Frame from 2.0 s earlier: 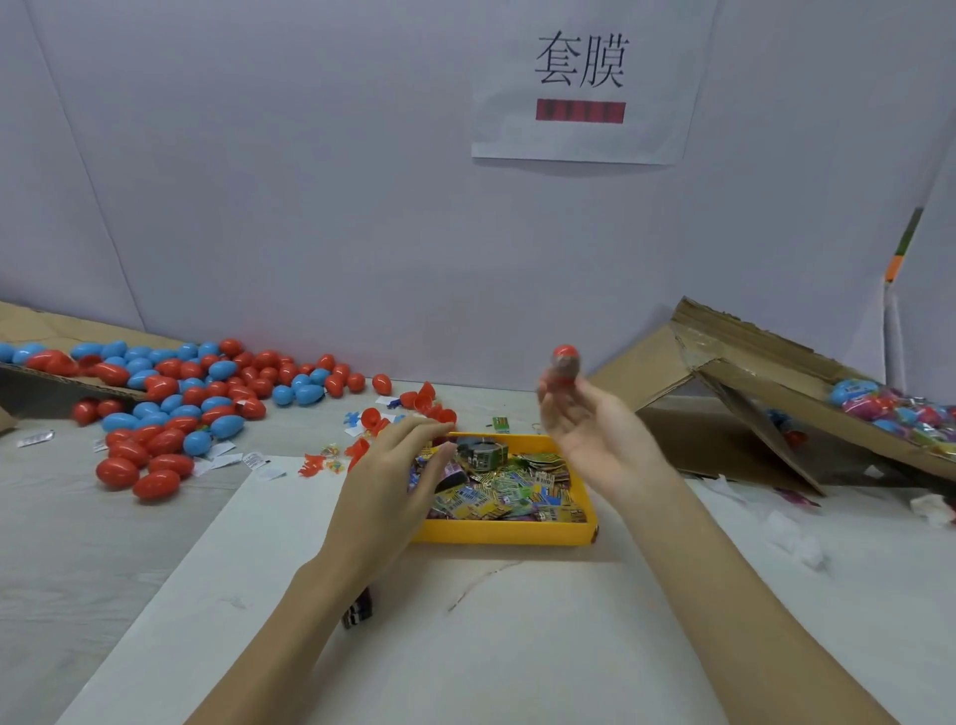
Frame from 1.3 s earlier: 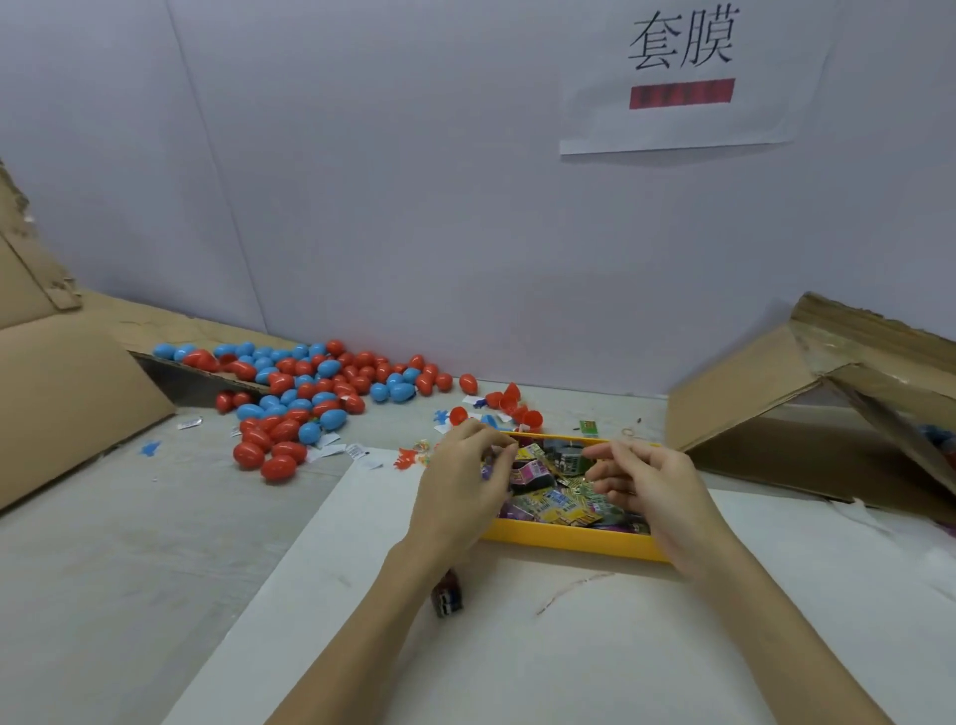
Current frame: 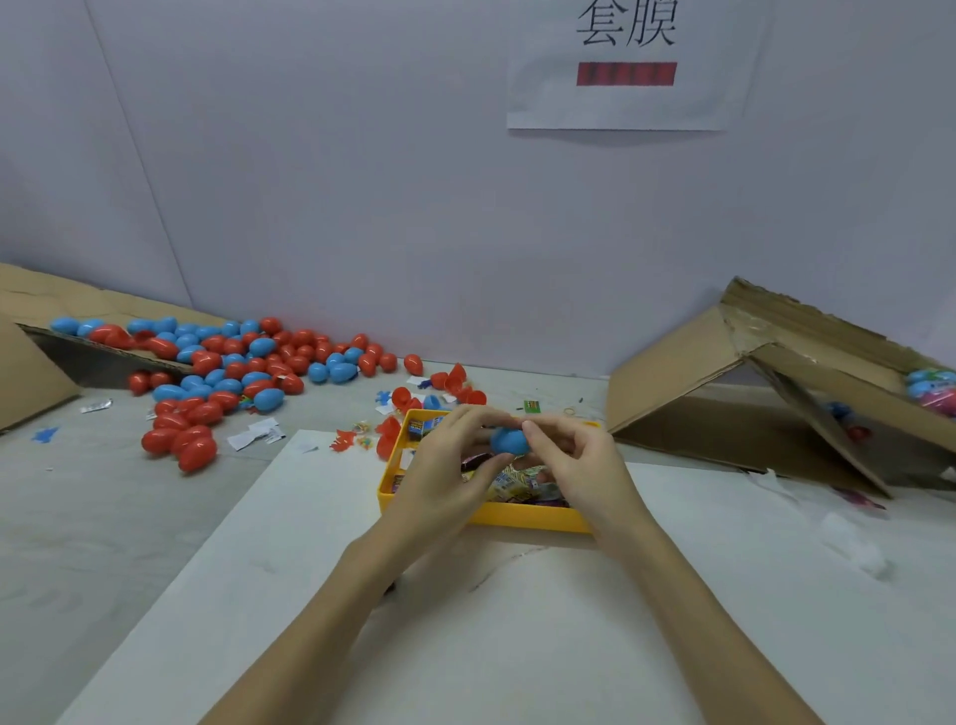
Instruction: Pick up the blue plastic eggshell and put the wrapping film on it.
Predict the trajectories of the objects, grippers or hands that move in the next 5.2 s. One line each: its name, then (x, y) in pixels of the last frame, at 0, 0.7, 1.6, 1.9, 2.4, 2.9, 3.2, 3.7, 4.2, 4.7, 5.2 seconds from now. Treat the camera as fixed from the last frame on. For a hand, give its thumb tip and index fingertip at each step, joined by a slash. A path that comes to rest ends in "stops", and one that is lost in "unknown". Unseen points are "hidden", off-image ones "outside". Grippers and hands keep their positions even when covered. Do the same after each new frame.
blue plastic egg: (509, 441) (512, 446) (463, 428) (469, 429) (468, 449) (459, 443) (480, 429) (493, 441) stops
yellow-green wrapping film: hidden hidden (514, 469) (514, 452) (510, 455) (504, 441) (524, 436) (522, 439) (513, 433) (514, 423) (514, 424)
left hand: (508, 453)/(514, 418) (515, 458)/(519, 424) (471, 422)/(469, 414) (472, 423)/(470, 407) (496, 442)/(498, 436) (494, 434)/(494, 434) (490, 441)/(498, 412) (497, 448)/(493, 421) stops
right hand: (530, 424)/(515, 418) (533, 421)/(519, 439) (511, 473)/(514, 461) (524, 443)/(521, 445) (517, 441)/(517, 426) (516, 437)/(510, 428) (532, 425)/(527, 437) (534, 426)/(527, 435) (518, 437)/(519, 428) (522, 433)/(521, 413) (520, 434)/(519, 415)

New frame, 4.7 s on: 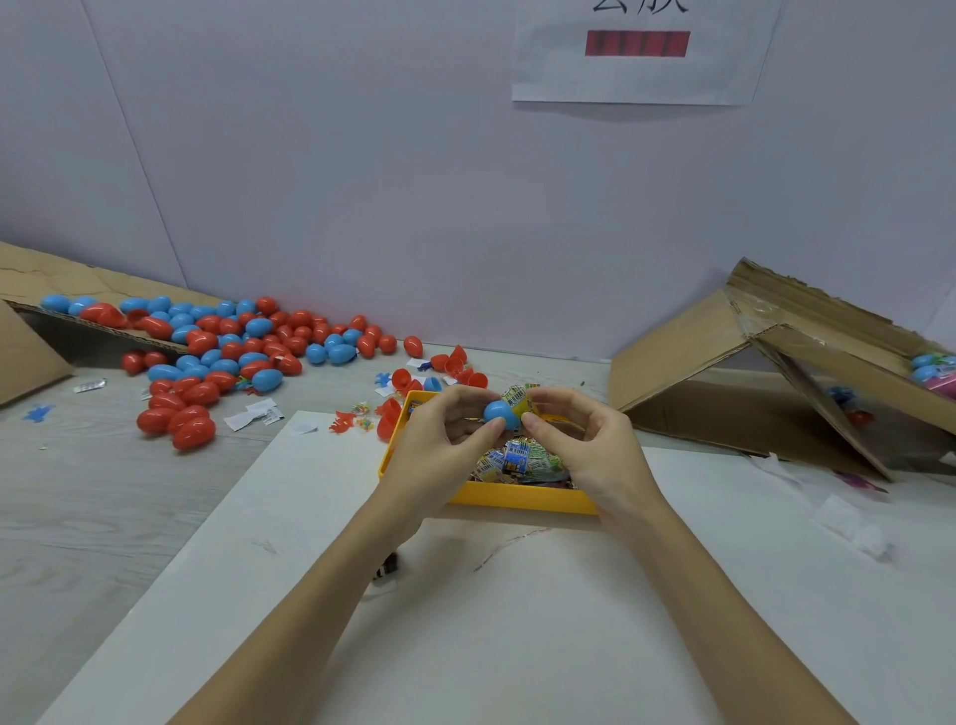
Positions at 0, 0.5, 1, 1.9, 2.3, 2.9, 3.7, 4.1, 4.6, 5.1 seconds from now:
blue plastic egg: (500, 416) (501, 416) (500, 415) (495, 411) (504, 408) (510, 393) (509, 413) (498, 430) (494, 418) (505, 429)
yellow-green wrapping film: (518, 404) (518, 404) (518, 403) (513, 407) (522, 406) (519, 410) (511, 406) (498, 435) (500, 421) hidden
left hand: (501, 423)/(498, 395) (501, 427)/(499, 395) (501, 422)/(498, 393) (516, 429)/(502, 375) (516, 429)/(503, 384) (502, 402)/(518, 365) (505, 400)/(518, 369) (491, 398)/(508, 401) (508, 411)/(510, 393) (500, 439)/(509, 409)
right hand: (526, 414)/(525, 393) (524, 415)/(524, 395) (522, 416)/(524, 392) (525, 406)/(520, 392) (522, 405)/(522, 395) (522, 390)/(493, 398) (517, 394)/(486, 403) (510, 413)/(492, 411) (520, 409)/(495, 409) (484, 426)/(494, 409)

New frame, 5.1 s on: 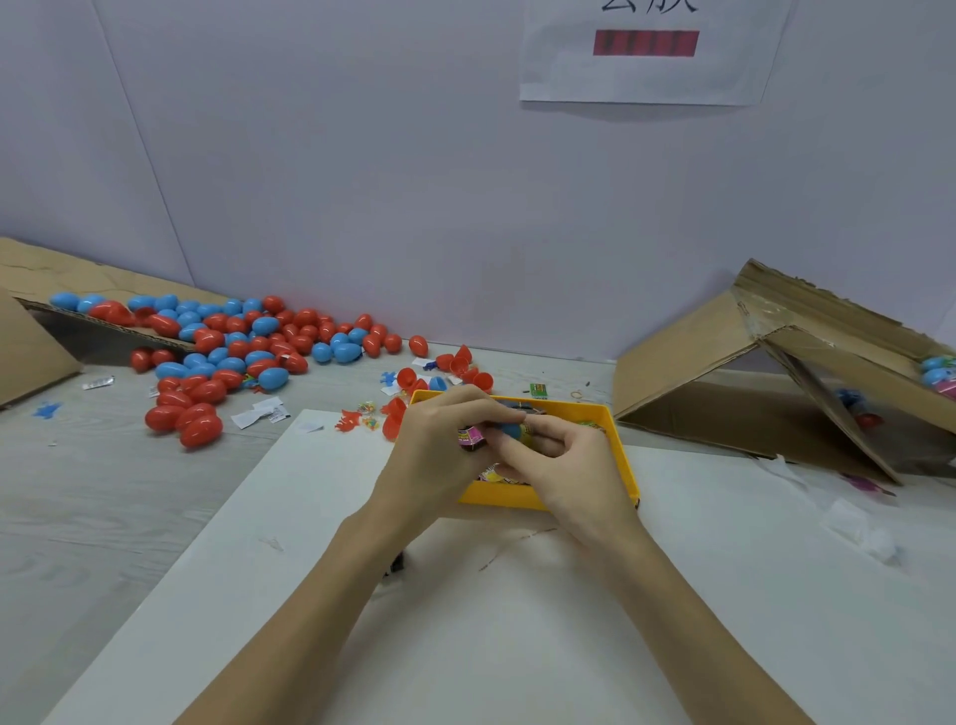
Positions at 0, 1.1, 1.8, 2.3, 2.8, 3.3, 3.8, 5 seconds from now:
blue plastic egg: (511, 429) (505, 420) (879, 343) hidden hidden hidden hidden hidden
blue plastic egg: (347, 353) (347, 353) (347, 353) (395, 372) (451, 393) (516, 419) (513, 417) (492, 414)
left hand: (506, 439)/(515, 409) (489, 409)/(512, 386) (475, 405)/(489, 399) (394, 346)/(395, 342) (376, 355)/(377, 342) (526, 431)/(519, 403) (514, 428)/(513, 396) (484, 410)/(488, 396)
right hand: (491, 426)/(501, 409) (511, 422)/(492, 429) (633, 331)/(598, 338) (551, 402)/(524, 412) (552, 402)/(523, 412) (539, 397)/(519, 398) (528, 404)/(516, 402) (526, 450)/(533, 433)

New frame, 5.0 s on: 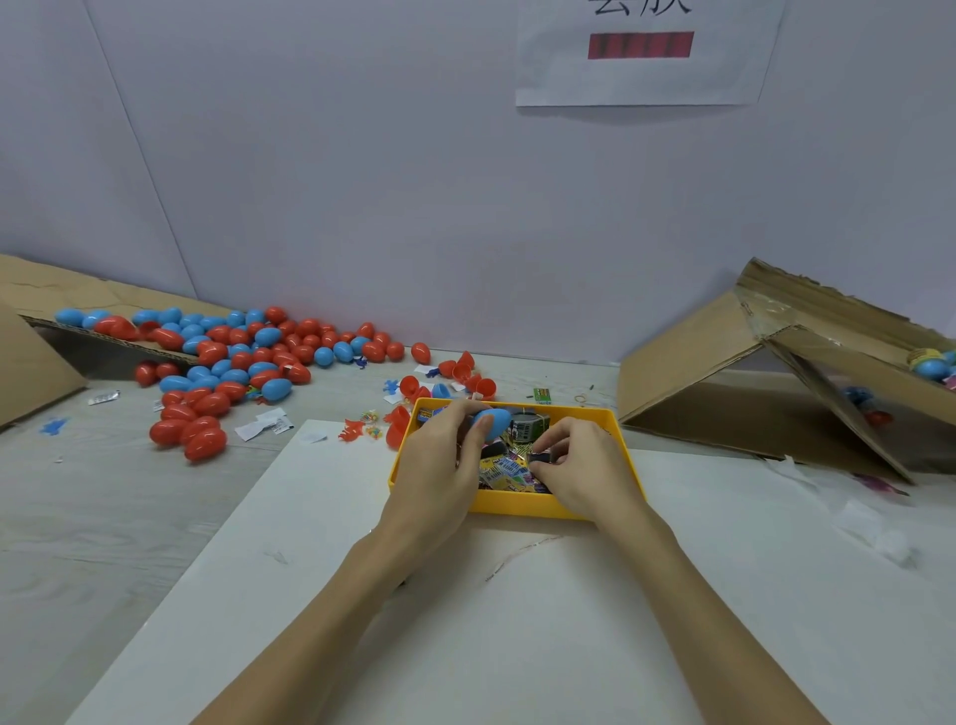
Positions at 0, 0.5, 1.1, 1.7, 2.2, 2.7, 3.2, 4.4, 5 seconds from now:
blue plastic egg: (494, 422) (484, 418) (487, 418) (472, 417) (474, 415) (485, 412) (489, 422) (489, 426) (498, 430)
blue wrapping film: (539, 457) (519, 445) (511, 436) (512, 427) (508, 427) (522, 417) (518, 424) (513, 425) (513, 418)
left hand: (487, 417)/(490, 403) (485, 416)/(493, 385) (511, 446)/(507, 433) (505, 427)/(501, 423) (505, 433)/(499, 425) (490, 418)/(504, 391) (498, 430)/(499, 398) (499, 433)/(494, 399) (502, 447)/(494, 412)
right hand: (531, 456)/(537, 439) (525, 429)/(513, 421) (514, 434)/(520, 419) (519, 433)/(517, 421) (512, 437)/(510, 428) (539, 413)/(526, 426) (534, 418)/(524, 432) (528, 419)/(516, 431) (521, 429)/(520, 414)

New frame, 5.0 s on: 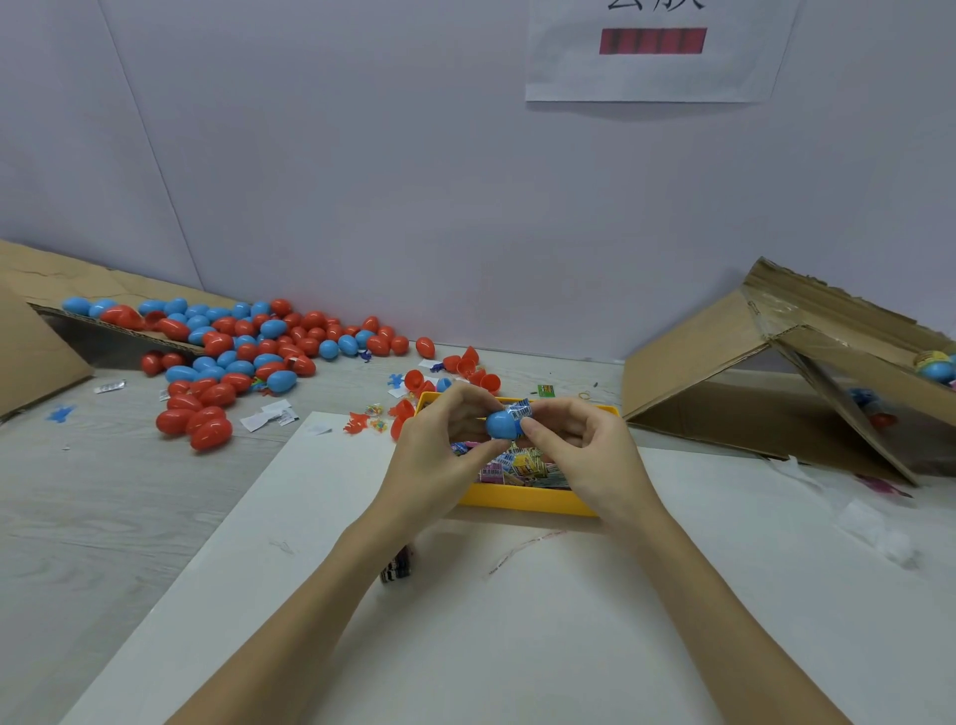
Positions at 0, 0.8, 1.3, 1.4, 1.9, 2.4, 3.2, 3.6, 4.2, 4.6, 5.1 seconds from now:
blue plastic egg: (505, 425) (504, 425) (510, 404) (511, 401) (505, 395) (501, 400) (510, 404) (513, 411) (514, 406) (528, 426) (534, 424)
blue wrapping film: (518, 413) (519, 415) (529, 401) (526, 409) (511, 408) (503, 413) (512, 417) (515, 415) (518, 406) (531, 427) (536, 427)
left hand: (508, 442)/(499, 407) (509, 444)/(499, 398) (519, 424)/(510, 373) (512, 421)/(508, 364) (500, 398)/(513, 367) (491, 398)/(514, 376) (497, 402)/(510, 371) (500, 405)/(516, 384) (503, 422)/(508, 381) (511, 448)/(529, 399) (508, 439)/(520, 404)
right hand: (526, 424)/(526, 409) (524, 427)/(524, 411) (530, 403)/(530, 398) (533, 400)/(522, 396) (517, 396)/(492, 400) (508, 404)/(484, 407) (516, 398)/(481, 411) (519, 392)/(488, 401) (527, 412)/(517, 387) (501, 426)/(514, 400) (510, 421)/(525, 393)

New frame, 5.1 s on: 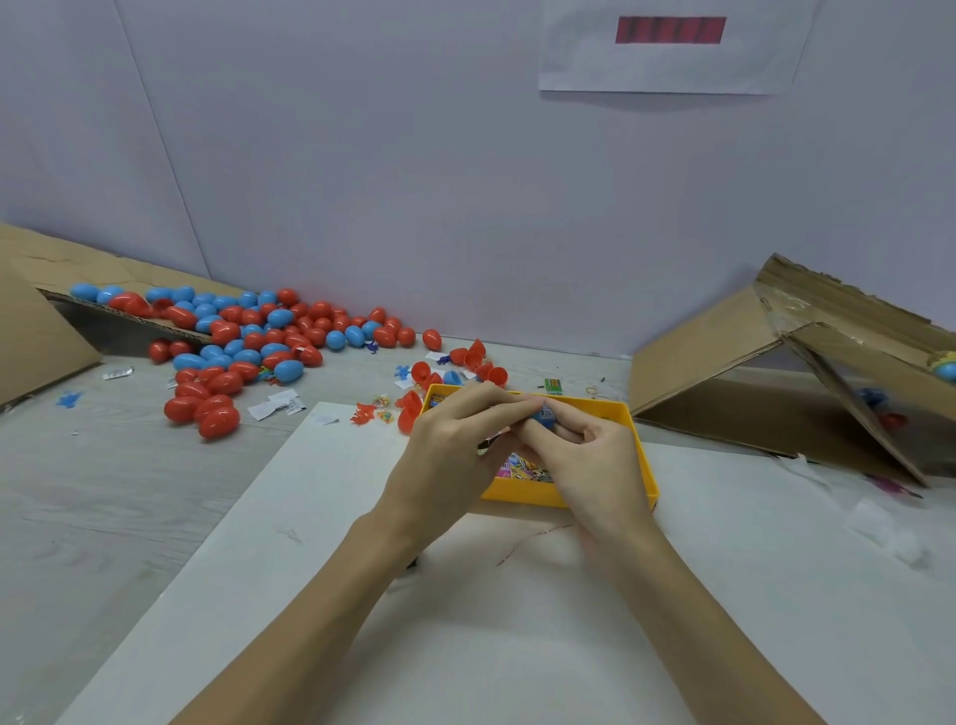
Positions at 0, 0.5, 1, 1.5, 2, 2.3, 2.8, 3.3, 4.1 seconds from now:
blue plastic egg: (544, 417) (546, 430) (536, 412) (519, 411) (521, 412) (523, 406) (530, 415) hidden hidden
blue wrapping film: (545, 420) (536, 417) (527, 414) (518, 411) (518, 414) (529, 412) (531, 423) hidden hidden
left hand: (517, 431)/(530, 397) (519, 447)/(546, 405) (516, 431)/(526, 390) (520, 429)/(515, 384) (518, 433)/(517, 385) (517, 422)/(513, 378) (509, 410)/(515, 381) (462, 410)/(466, 400) (300, 377)/(292, 363)
right hand: (520, 414)/(534, 386) (519, 421)/(532, 392) (523, 415)/(519, 395) (541, 411)/(534, 403) (547, 404)/(533, 401) (541, 405)/(524, 404) (543, 417)/(526, 413) (718, 318)/(692, 300) (594, 398)/(568, 407)

